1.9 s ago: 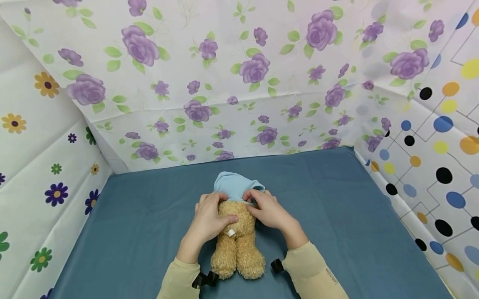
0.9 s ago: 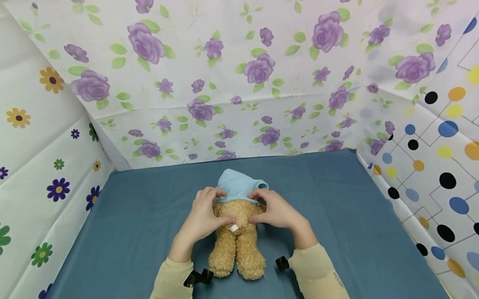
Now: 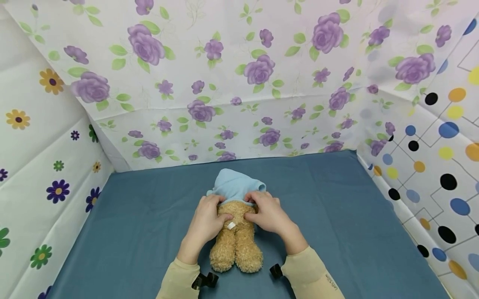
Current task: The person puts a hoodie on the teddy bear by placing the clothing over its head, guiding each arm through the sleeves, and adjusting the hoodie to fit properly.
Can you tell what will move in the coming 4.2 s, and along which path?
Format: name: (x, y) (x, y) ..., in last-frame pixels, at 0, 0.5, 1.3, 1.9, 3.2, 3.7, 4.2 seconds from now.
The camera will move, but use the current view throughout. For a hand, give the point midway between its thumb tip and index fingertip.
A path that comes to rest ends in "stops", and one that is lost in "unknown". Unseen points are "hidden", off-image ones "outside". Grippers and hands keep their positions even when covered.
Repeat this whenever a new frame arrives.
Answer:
left hand: (227, 206) (228, 214) (220, 213) (217, 211) (221, 215) stops

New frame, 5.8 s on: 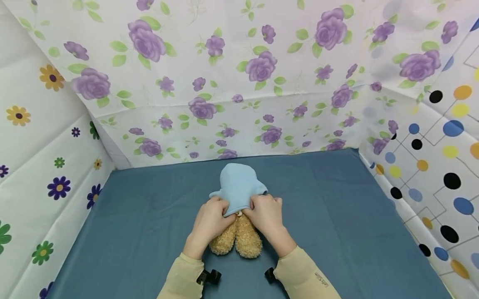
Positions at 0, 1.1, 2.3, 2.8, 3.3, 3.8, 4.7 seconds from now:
left hand: (225, 214) (226, 213) (223, 191) (232, 175) (233, 176) (234, 187) (232, 191)
right hand: (246, 207) (250, 221) (251, 178) (243, 175) (245, 175) (245, 177) (240, 185)

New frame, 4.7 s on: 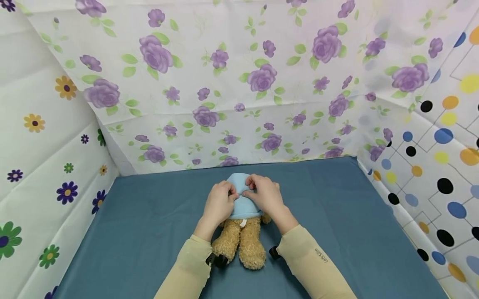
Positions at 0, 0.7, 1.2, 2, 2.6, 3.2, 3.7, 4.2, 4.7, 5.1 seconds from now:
left hand: (234, 195) (235, 201) (232, 192) (236, 196) (232, 186) (234, 197) (232, 195) (235, 189) (233, 197) (232, 202)

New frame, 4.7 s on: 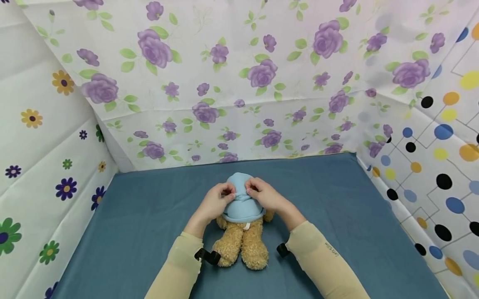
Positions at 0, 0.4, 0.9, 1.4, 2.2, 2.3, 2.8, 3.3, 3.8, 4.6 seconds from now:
left hand: (233, 194) (232, 198) (231, 191) (231, 182) (229, 190) (229, 190) (227, 183) (228, 185) (230, 189) (225, 199)

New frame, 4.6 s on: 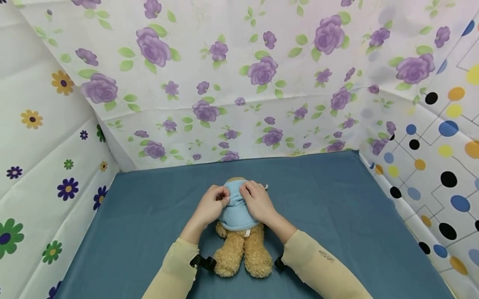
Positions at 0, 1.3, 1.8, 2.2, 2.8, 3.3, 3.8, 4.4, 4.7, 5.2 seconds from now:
left hand: (226, 198) (226, 195) (229, 197) (229, 194) (229, 198) (230, 199) (235, 203) (233, 198) (229, 206) (226, 206)
right hand: (238, 189) (241, 190) (244, 194) (243, 194) (242, 197) (238, 197) (242, 201) (247, 196) (248, 199) (251, 196)

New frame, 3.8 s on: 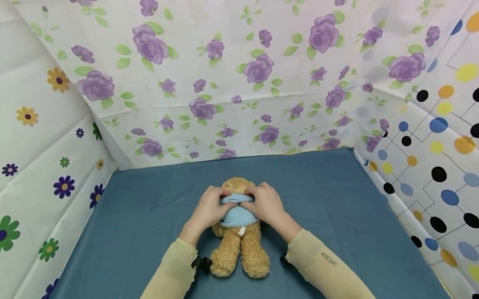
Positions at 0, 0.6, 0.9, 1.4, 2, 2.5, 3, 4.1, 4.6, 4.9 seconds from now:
tan teddy bear: (239, 229) (241, 225) (240, 225) (241, 223) (241, 219) (238, 217) (217, 213) (250, 208) (236, 205) (241, 204)
light blue hoodie: (237, 211) (239, 205) (239, 205) (240, 203) (240, 199) (239, 196) (224, 189) (252, 187) (238, 185) (240, 184)
left hand: (232, 201) (230, 195) (227, 203) (223, 203) (219, 212) (219, 206) (207, 195) (231, 199) (221, 194) (228, 191)
right hand: (239, 199) (244, 193) (245, 196) (248, 193) (253, 191) (257, 191) (255, 193) (267, 184) (253, 185) (254, 191)

